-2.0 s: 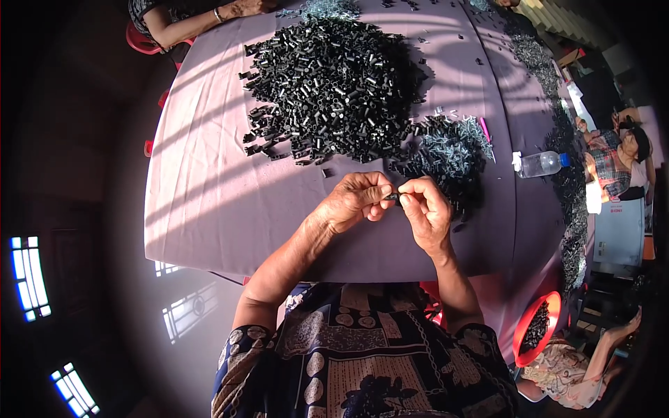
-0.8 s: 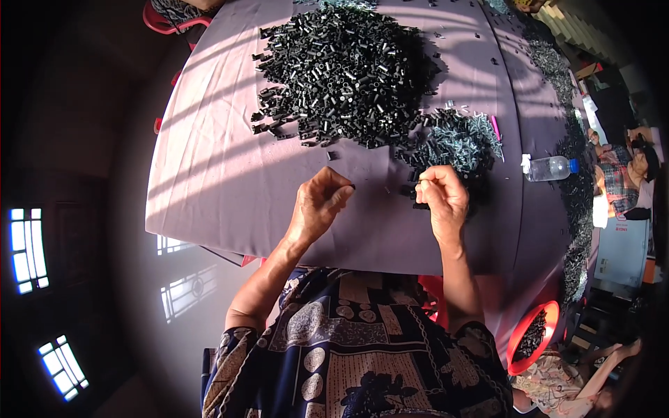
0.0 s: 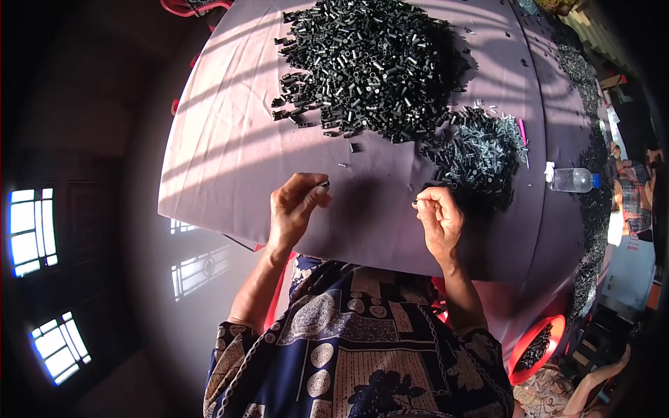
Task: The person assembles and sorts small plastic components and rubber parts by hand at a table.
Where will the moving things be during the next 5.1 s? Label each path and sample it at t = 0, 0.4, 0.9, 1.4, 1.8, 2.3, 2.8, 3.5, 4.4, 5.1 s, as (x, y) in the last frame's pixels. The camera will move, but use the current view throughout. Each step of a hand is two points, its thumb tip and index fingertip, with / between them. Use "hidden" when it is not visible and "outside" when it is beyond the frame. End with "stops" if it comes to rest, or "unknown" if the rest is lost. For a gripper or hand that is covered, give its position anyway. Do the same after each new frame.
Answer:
black plastic clip half: (325, 184) (348, 217) (334, 231) (294, 230) (303, 227) (336, 228) (337, 223) (297, 232) (370, 226) (382, 224)
black plastic clip half: (415, 203) (391, 216) (373, 201) (356, 187) (342, 177) (342, 177) (342, 177) (336, 178) (394, 198) (395, 209)
small metal spring: (342, 165) (342, 165) (342, 165) (350, 181) (356, 195) (369, 204) (366, 205) hidden hidden hidden
left hand: (331, 203)/(333, 195) (351, 229)/(361, 222) (339, 246)/(343, 239) (298, 246)/(303, 240) (308, 244)/(312, 238) (338, 245)/(345, 239) (341, 239)/(347, 234) (299, 247)/(305, 245) (372, 240)/(376, 237) (383, 236)/(386, 234)
right hand: (426, 215)/(428, 213) (399, 232)/(400, 228) (373, 222)/(375, 220) (305, 198)/(307, 195) (326, 221)/(326, 212) (371, 230)/(367, 223) (356, 229)/(356, 225) (320, 204)/(318, 196) (398, 224)/(397, 218) (401, 229)/(401, 225)

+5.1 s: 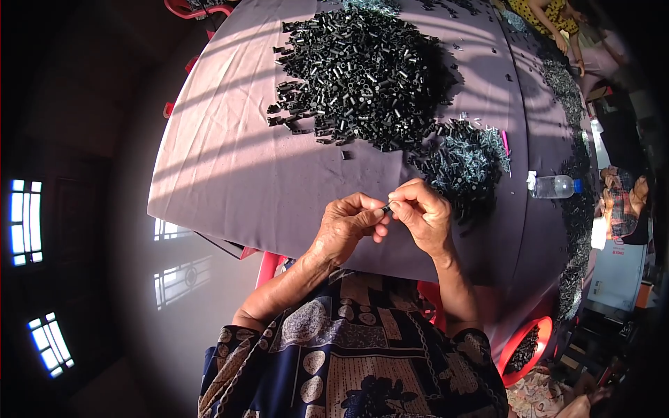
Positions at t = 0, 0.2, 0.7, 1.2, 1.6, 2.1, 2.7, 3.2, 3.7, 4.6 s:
black plastic clip half: (386, 209) (385, 209) (392, 214) (399, 214) (401, 221) (404, 224) (403, 234) (400, 233) (405, 223) hidden
black plastic clip half: (390, 206) (389, 208) (394, 212) (400, 211) (400, 219) (401, 221) (400, 231) hidden hidden hidden
left hand: (387, 220)/(389, 219) (386, 221)/(388, 220) (394, 227)/(394, 227) (399, 221)/(405, 224) (402, 225)/(411, 232) (405, 227)/(414, 237) (406, 237)/(410, 245) (404, 236)/(405, 245) (406, 225)/(412, 234) (213, 171)/(205, 172)
right hand: (404, 213)/(404, 210) (400, 215)/(402, 211) (403, 223)/(407, 219) (419, 220)/(417, 216) (418, 223)/(416, 219) (416, 240)/(423, 218) (404, 250)/(424, 245) (402, 248)/(420, 246) (402, 242)/(422, 233) (412, 232)/(420, 234)

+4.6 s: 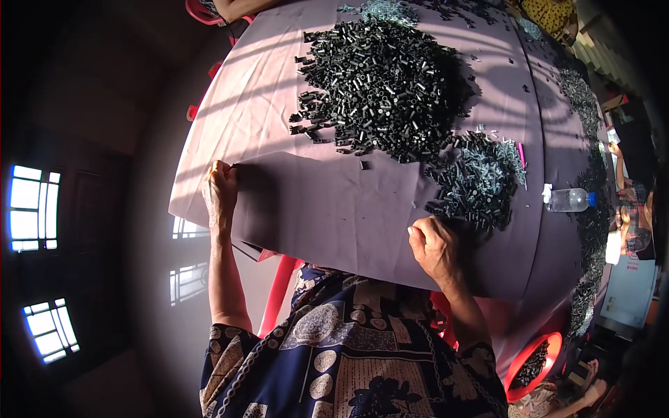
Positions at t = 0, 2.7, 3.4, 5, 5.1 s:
left hand: (239, 177)/(232, 178) outside (395, 230)/(395, 225) (428, 211)/(431, 208) (428, 210)/(431, 207)

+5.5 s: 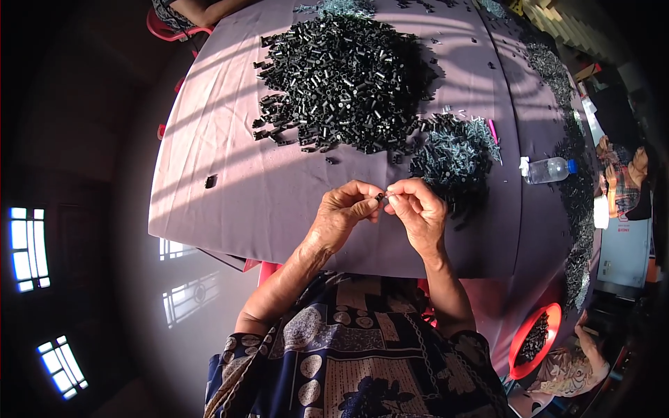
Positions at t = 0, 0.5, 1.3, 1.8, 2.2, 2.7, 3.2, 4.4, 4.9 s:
black plastic clip half: (379, 198) (366, 206) (303, 220) (330, 207) (375, 201) (392, 197) (383, 199) (387, 203) (389, 201)
black plastic clip half: (331, 161) (331, 161) (324, 164) (377, 181) (390, 197) (393, 202) (393, 203) stops
left hand: (384, 210)/(388, 206) (371, 219)/(371, 216) (313, 235)/(319, 230) (340, 221)/(341, 220) (378, 218)/(379, 215) (396, 212)/(394, 210) (388, 213)/(386, 212) (388, 210)/(397, 217) (391, 209)/(399, 216)
right hand: (402, 208)/(400, 201) (384, 220)/(382, 211) (303, 178)/(305, 171) (361, 194)/(361, 190) (398, 210)/(397, 205) (409, 207)/(408, 202) (402, 211)/(402, 205) (403, 207)/(398, 202) (408, 205)/(402, 202)

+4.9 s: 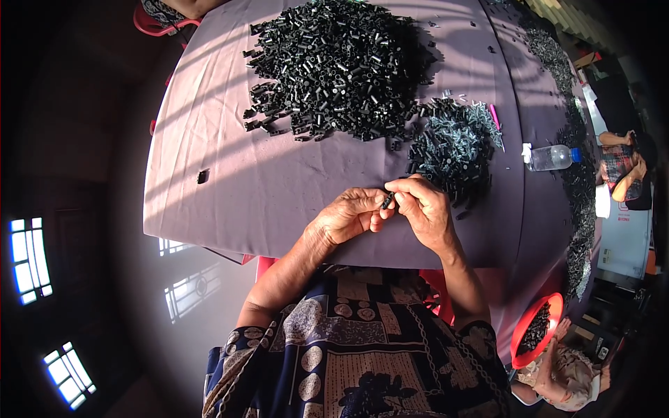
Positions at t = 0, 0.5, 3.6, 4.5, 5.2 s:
black plastic clip half: (387, 201) (386, 199) (233, 179) stops
left hand: (389, 208)/(398, 215) (390, 204)/(402, 213) (390, 204)/(389, 198) (427, 189)/(427, 180) (461, 199)/(459, 196)
right hand: (407, 204)/(401, 200) (391, 222)/(406, 199) (467, 197)/(466, 190) (476, 196)/(477, 190) (470, 196)/(470, 188)

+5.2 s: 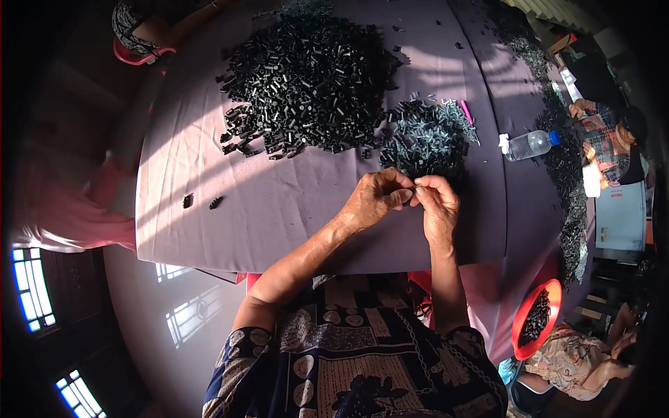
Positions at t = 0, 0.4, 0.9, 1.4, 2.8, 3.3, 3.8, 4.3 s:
black plastic clip half: (412, 190) (411, 192) (402, 197) (392, 198) (384, 185) (380, 201) (374, 201) (349, 255)
left hand: (418, 203)/(416, 201) (414, 204)/(417, 199) (405, 212)/(404, 206) (393, 203)/(399, 207) (390, 201)/(385, 197) (390, 216)/(382, 212) (378, 217)/(379, 215) (353, 270)/(361, 267)
right hand: (427, 199)/(427, 192) (429, 198)/(428, 192) (418, 203)/(416, 199) (410, 202)/(408, 197) (404, 193)/(403, 188) (398, 208)/(396, 203) (393, 191)/(388, 186) (309, 166)/(315, 162)

